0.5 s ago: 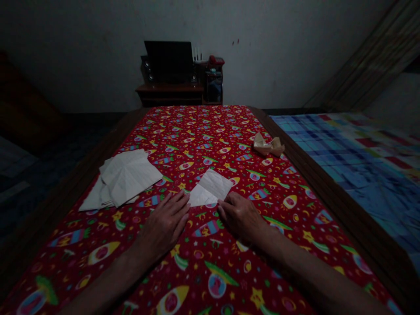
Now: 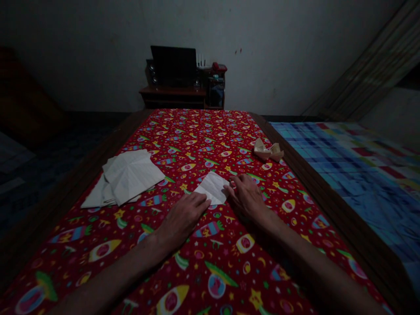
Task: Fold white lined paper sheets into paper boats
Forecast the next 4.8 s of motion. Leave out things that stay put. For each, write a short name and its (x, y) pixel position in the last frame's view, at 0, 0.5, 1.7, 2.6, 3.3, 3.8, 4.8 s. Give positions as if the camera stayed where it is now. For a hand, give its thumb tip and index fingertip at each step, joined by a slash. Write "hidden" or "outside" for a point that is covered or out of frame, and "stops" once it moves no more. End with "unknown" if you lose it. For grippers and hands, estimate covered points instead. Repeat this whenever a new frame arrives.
folded white lined paper: (212, 189) (214, 198) (207, 192) stops
left hand: (204, 211)/(212, 204) (197, 204)/(205, 200) (196, 208)/(205, 201) (197, 212)/(206, 203) (198, 216)/(208, 202) (200, 218)/(209, 207) (192, 220)/(204, 209)
right hand: (227, 188)/(229, 185) (228, 206)/(225, 204) (212, 210)/(210, 212) (212, 196)/(217, 200) (212, 197)/(217, 200) (212, 215)/(203, 203) (210, 209)/(208, 196)

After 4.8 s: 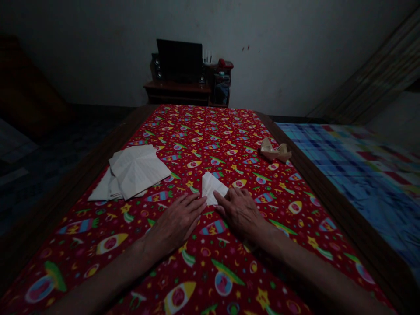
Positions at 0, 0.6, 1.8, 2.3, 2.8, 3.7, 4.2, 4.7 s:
left hand: (199, 217)/(211, 206) (196, 217)/(211, 207) (208, 180)/(208, 180) (203, 190)/(202, 191) (214, 217)/(222, 201) (207, 193)/(205, 179) (204, 191)/(202, 183) (203, 191)/(203, 182)
right hand: (217, 207)/(215, 194) (215, 222)/(209, 202) (217, 209)/(207, 206) (226, 205)/(217, 200) (229, 209)/(223, 196) (226, 190)/(227, 182) (224, 188)/(228, 182) (226, 186)/(230, 184)

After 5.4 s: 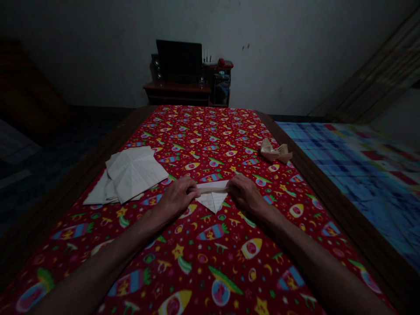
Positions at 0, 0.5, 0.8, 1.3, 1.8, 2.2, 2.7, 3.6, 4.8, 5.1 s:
left hand: (198, 192)/(194, 194) (197, 199)/(200, 197) (211, 196)/(212, 195) (212, 193)/(215, 192) (204, 197)/(209, 195) (199, 213)/(211, 196) (213, 225)/(214, 201) (203, 194)/(199, 184) (198, 192)/(200, 194) (199, 197)/(201, 198)
right hand: (229, 188)/(229, 191) (229, 192)/(228, 194) (228, 192)/(228, 194) (217, 192)/(218, 190) (223, 195)/(218, 195) (226, 201)/(220, 200) (226, 210)/(216, 203) (225, 196)/(226, 198) (232, 194)/(232, 196) (233, 201)/(231, 199)

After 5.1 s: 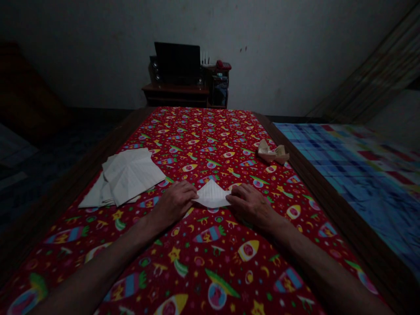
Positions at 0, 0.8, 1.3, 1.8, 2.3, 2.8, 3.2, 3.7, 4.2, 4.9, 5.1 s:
folded white lined paper: (211, 194) (211, 190) (214, 191) (212, 190) (211, 190) (209, 191) (206, 190) (207, 187) (207, 189) (206, 186) (202, 184)
left hand: (196, 199)/(198, 200) (196, 190)/(191, 197) (202, 198)/(212, 190) (197, 212)/(220, 198) (183, 215)/(207, 198) (178, 206)/(193, 193) (178, 198)/(191, 189) (196, 196)/(201, 184) (199, 198)/(202, 188) (198, 193)/(199, 179) (202, 189)/(199, 176)
right hand: (230, 202)/(228, 200) (229, 192)/(232, 199) (228, 193)/(233, 199) (229, 192)/(229, 192) (223, 212)/(215, 201) (219, 203)/(219, 202) (216, 202)/(215, 199) (218, 198)/(214, 196) (216, 199)/(214, 200) (218, 195)/(216, 195) (217, 195)/(214, 193)

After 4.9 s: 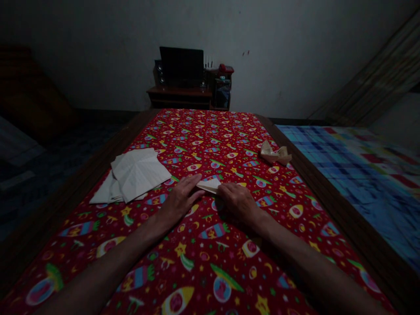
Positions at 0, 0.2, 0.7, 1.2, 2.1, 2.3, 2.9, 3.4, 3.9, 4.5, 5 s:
folded white lined paper: (210, 186) (207, 183) (204, 187) (211, 199) stops
left hand: (203, 191)/(204, 178) (207, 187)/(203, 175) (202, 194)/(205, 194) (198, 195)/(208, 190) (199, 205)/(212, 194) (202, 208)/(208, 204) (201, 207)/(205, 203) (199, 199)/(197, 204) (197, 196)/(195, 200) (201, 204)/(212, 197) (195, 205)/(212, 196)
right hand: (222, 194)/(220, 194) (221, 194)/(218, 192) (215, 192)/(216, 191) (222, 195)/(220, 194) (218, 202)/(211, 195) (219, 203)/(213, 198) (218, 205)/(214, 203) (219, 195)/(220, 201) (218, 194)/(223, 198) (222, 196)/(225, 201) (229, 202)/(218, 192)

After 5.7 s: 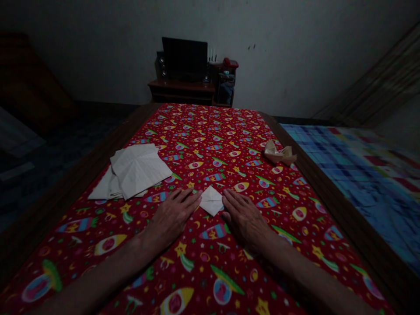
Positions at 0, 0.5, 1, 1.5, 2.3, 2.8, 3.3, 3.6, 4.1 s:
left hand: (187, 211)/(203, 200) (189, 205)/(203, 195) (204, 193)/(208, 181) (208, 186)/(211, 173) (207, 193)/(210, 189) (207, 201)/(207, 203) (210, 217)/(209, 207) (207, 211)/(205, 212) (199, 207)/(200, 207)
right hand: (225, 212)/(221, 199) (223, 211)/(220, 199) (222, 207)/(222, 197) (221, 194)/(217, 199) (220, 204)/(220, 201) (220, 206)/(218, 202) (225, 211)/(217, 202) (222, 212)/(215, 197) (217, 205)/(216, 206)

